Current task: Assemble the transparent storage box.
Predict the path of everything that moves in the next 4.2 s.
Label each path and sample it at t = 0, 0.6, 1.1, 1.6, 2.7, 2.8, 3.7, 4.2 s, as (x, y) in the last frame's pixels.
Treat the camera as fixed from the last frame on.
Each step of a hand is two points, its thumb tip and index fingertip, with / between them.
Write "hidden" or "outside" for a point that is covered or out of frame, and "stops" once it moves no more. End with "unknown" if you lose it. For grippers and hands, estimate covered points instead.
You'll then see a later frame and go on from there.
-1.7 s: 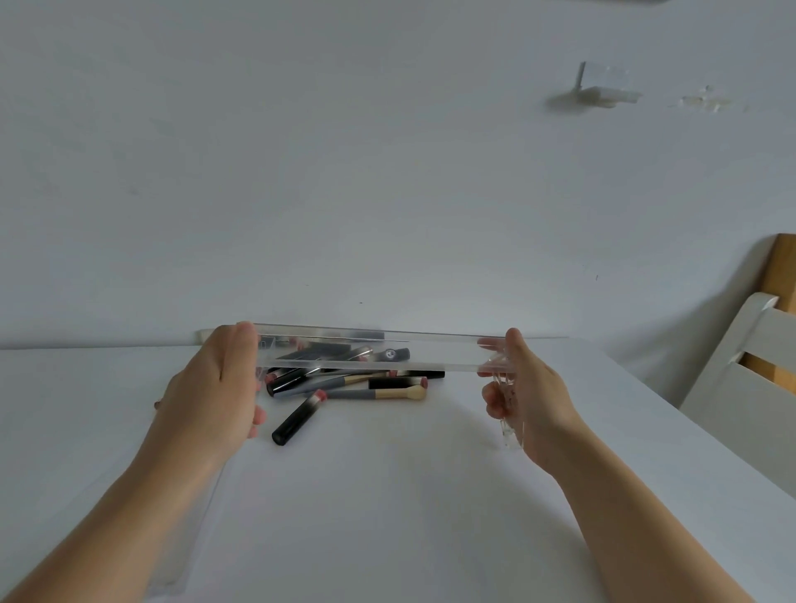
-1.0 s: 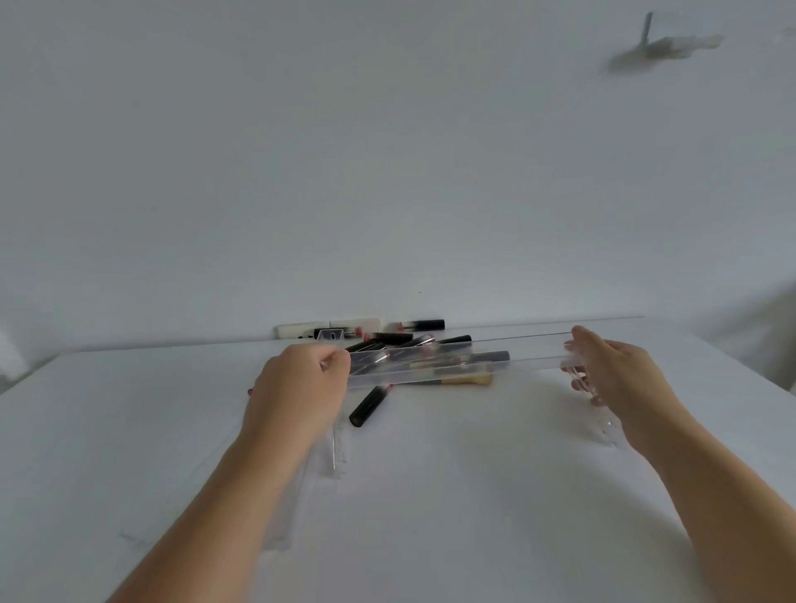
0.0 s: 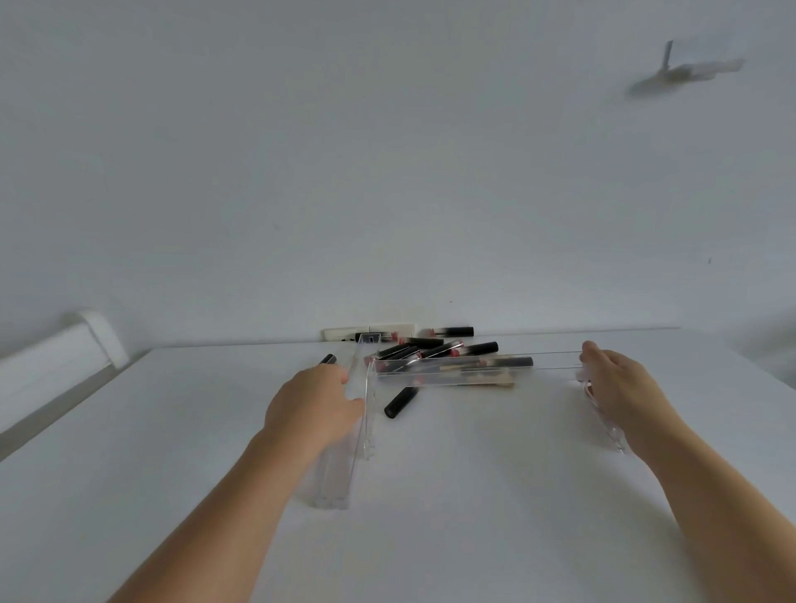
clear acrylic shelf tray: (346, 429) (339, 429) (343, 391) (482, 367) (481, 381) (480, 381) (477, 388) (479, 388)
left hand: (351, 396)/(343, 372) (353, 410)/(348, 382) (348, 387)/(341, 351) (447, 377)/(468, 347) (449, 370)/(455, 343) (402, 347)/(407, 329) (377, 381)/(383, 350) (380, 384)/(383, 354)
right hand: (590, 349)/(592, 382) (592, 361)/(590, 382) (591, 357)/(588, 384) (627, 319)/(596, 318) (600, 368)/(588, 344) (601, 368)/(588, 344) (593, 378)/(586, 346) (593, 384)/(583, 349)

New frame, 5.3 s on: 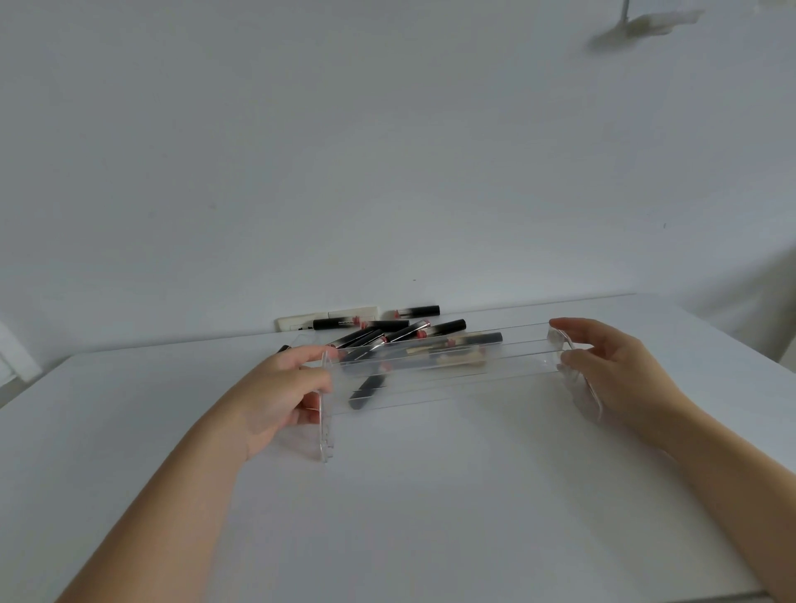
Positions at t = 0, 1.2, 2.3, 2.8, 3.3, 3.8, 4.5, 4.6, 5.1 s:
clear acrylic tiered storage rack: (448, 370) (448, 375) (433, 375) (438, 379) (431, 375) (422, 379) stops
clear acrylic shelf tray: (448, 379) (447, 382) (440, 385) (440, 385) (440, 385) (440, 385) (440, 385) (440, 385) (418, 385)
clear acrylic shelf tray: hidden (257, 403) (249, 430) (411, 346) (423, 403) (425, 412) stops
left hand: (333, 389)/(347, 356) (343, 376)/(345, 354) (264, 410)/(244, 409) (396, 366)/(399, 330) (435, 408)/(437, 361) (422, 432)/(426, 389) (422, 435)/(422, 389) (407, 408)/(398, 369) (292, 418)/(297, 391)
right hand: (566, 355)/(550, 322) (524, 358)/(541, 324) (543, 344)/(538, 319) (563, 326)/(544, 325) (561, 327)/(542, 332) (556, 330)/(536, 336) (536, 380)/(527, 339) (537, 384)/(527, 341) (546, 396)/(521, 342)

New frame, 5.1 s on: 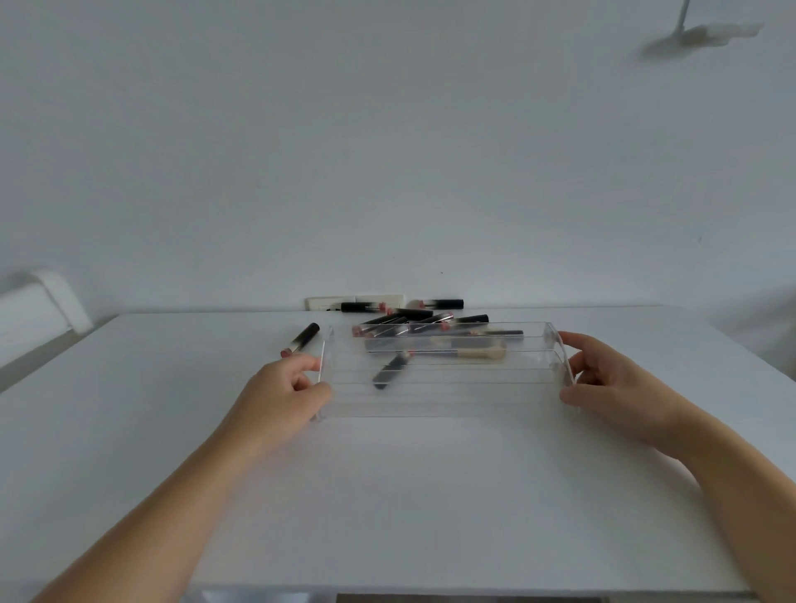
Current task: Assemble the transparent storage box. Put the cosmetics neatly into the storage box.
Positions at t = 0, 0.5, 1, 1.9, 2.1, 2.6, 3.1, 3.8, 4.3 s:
clear acrylic tiered storage rack: (444, 369) (442, 370) (440, 372) (441, 380) (442, 380) (445, 386) (444, 397) stops
clear acrylic shelf tray: (444, 400) (444, 401) (441, 402) (444, 415) (445, 415) (447, 421) stops
black and pink lipstick tube: (301, 339) (301, 339) (301, 339) (301, 339) (301, 339) (303, 337) (341, 302) hidden hidden
black and pink lipstick tube: hidden hidden hidden hidden hidden hidden hidden (394, 324) (374, 330)
left hand: (321, 389)/(327, 366) (329, 394)/(324, 376) (326, 387)/(321, 392) (323, 371)/(304, 393) (323, 372)/(303, 384) (304, 332)/(292, 336) (340, 306)/(337, 312) (397, 332)/(382, 326) (371, 335)/(360, 334)
right hand: (564, 394)/(544, 340) (563, 391)/(539, 335) (567, 396)/(537, 344) (564, 365)/(548, 357) (565, 368)/(549, 356) (569, 340)/(558, 353) (459, 326)/(452, 292) (424, 335)/(420, 320) (406, 331)/(407, 328)

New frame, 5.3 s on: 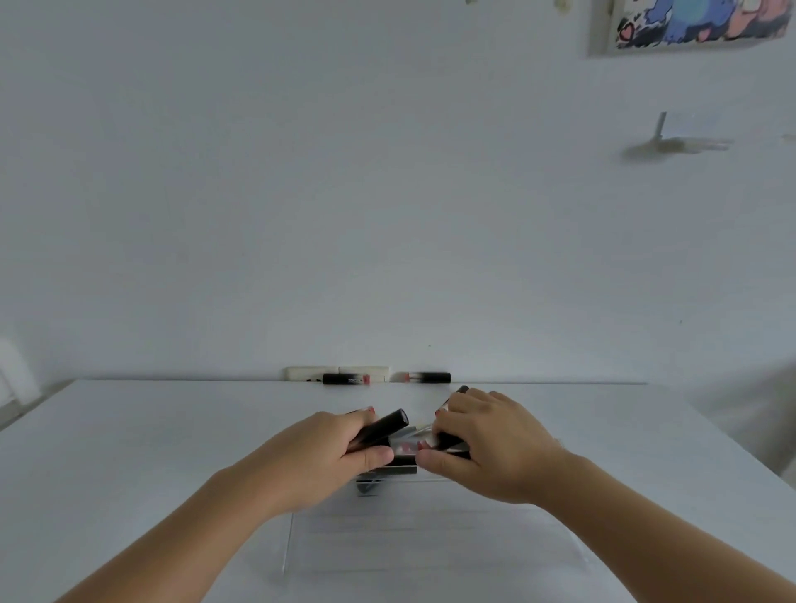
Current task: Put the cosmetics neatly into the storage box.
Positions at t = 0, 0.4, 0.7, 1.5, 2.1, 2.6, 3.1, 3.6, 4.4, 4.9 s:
black and pink lipstick tube: (377, 430) (375, 445) (377, 450) (352, 454) stops
black and pink lipstick tube: hidden hidden (379, 485) (378, 509) stops
bunch of black and pink lipsticks: (448, 441) (455, 445) (458, 445) (469, 451) stops
black and pink lipstick tube: (359, 422) (359, 422) (359, 422) (359, 422) (376, 425) (383, 423) (383, 420) (388, 398) (402, 501) (393, 506)
bunch of lipsticks and thin brush: hidden hidden hidden (467, 417) (461, 419) (467, 420) (458, 417) (474, 401) (484, 503) (474, 497)
grey-handled makeup brush: hidden hidden hidden (400, 431) (405, 430) (411, 425) (412, 425) (420, 394) (435, 523) (426, 565)
left hand: (392, 449)/(376, 441) (393, 473)/(405, 407) (399, 500)/(411, 411) (373, 403)/(376, 392) (381, 454)/(383, 411) (398, 434)/(377, 429) (397, 431)/(378, 427) (404, 416)/(383, 412) (401, 550)/(391, 511) (405, 510)/(368, 516)
right hand: (420, 450)/(445, 447) (431, 433)/(460, 441) (434, 447)/(458, 439) (456, 422)/(438, 369) (463, 440)/(450, 410) (461, 435)/(469, 422) (455, 430)/(465, 412) (485, 411)/(492, 400) (473, 515)/(470, 490) (465, 503)/(484, 477)

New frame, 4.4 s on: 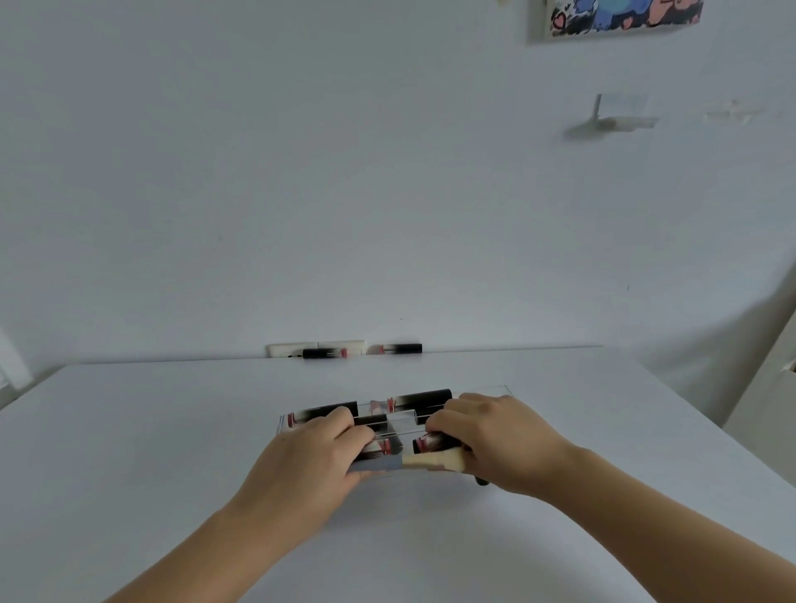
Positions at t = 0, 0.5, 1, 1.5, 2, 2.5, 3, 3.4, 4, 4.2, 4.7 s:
black and pink lipstick tube: (388, 432) (388, 432) (388, 432) (388, 432) (388, 432) (388, 432) (386, 402) (408, 390) (423, 337) (427, 327) (435, 470)
black and pink lipstick tube: (325, 353) (325, 353) (325, 353) (325, 353) (325, 353) (329, 354) (357, 350) (395, 350) (365, 321) (353, 343) (358, 478)
black and pink lipstick tube: (400, 348) (400, 348) (400, 348) (400, 348) (400, 348) (400, 348) (400, 348) (406, 347) (376, 325) (377, 345) (381, 479)
black and pink lipstick tube: (371, 446) (361, 448) (343, 447) (341, 448) (316, 452) stops
grey-handled makeup brush: (398, 461) (387, 490) (371, 461) (377, 474) stops
grey-handled makeup brush: hidden hidden hidden hidden hidden hidden hidden (437, 401) (436, 352) (435, 334) (420, 470)
left hand: (370, 486)/(360, 454) (370, 450)/(338, 457) (345, 440)/(344, 387) (320, 465)/(319, 382) (306, 387)/(319, 334) (332, 360)/(332, 348) (360, 352)/(359, 347) (396, 350)/(392, 345) (367, 328)/(362, 329) (363, 353)/(359, 353) (359, 490)/(354, 479)
right hand: (431, 453)/(429, 434) (425, 444)/(442, 423) (482, 428)/(483, 418) (473, 440)/(471, 428) (466, 372)/(464, 366) (360, 413)/(400, 407) (386, 407)/(399, 403) (403, 399)/(399, 394) (419, 347)/(422, 349) (418, 336)/(419, 336) (432, 466)/(427, 467)

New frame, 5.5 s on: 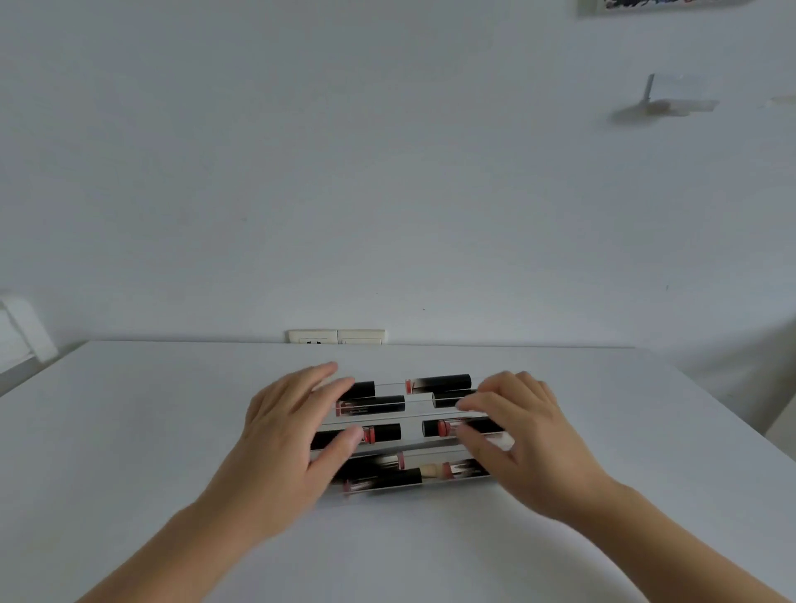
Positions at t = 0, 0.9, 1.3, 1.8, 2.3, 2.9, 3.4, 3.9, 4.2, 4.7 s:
black and pink lipstick tube: (351, 390) (345, 387) (339, 376) (340, 380) (342, 382) (341, 380) (334, 370) (328, 381) (317, 379) (325, 378)
left hand: (354, 429)/(353, 383) (354, 387)/(361, 388) (351, 384)/(351, 371) (352, 391)/(353, 372) (354, 394)/(356, 373) (356, 390)/(356, 368) (349, 369)/(348, 374) (335, 396)/(335, 388) (321, 402)/(336, 392) (326, 402)/(340, 393)
right hand: (462, 425)/(458, 406) (378, 396)/(381, 401) (380, 399)/(385, 395) (379, 399)/(383, 391) (378, 395)/(369, 393) (363, 400)/(365, 397) (360, 399)/(381, 392) (359, 404)/(354, 396) (352, 400)/(367, 409) (360, 412)/(368, 399)

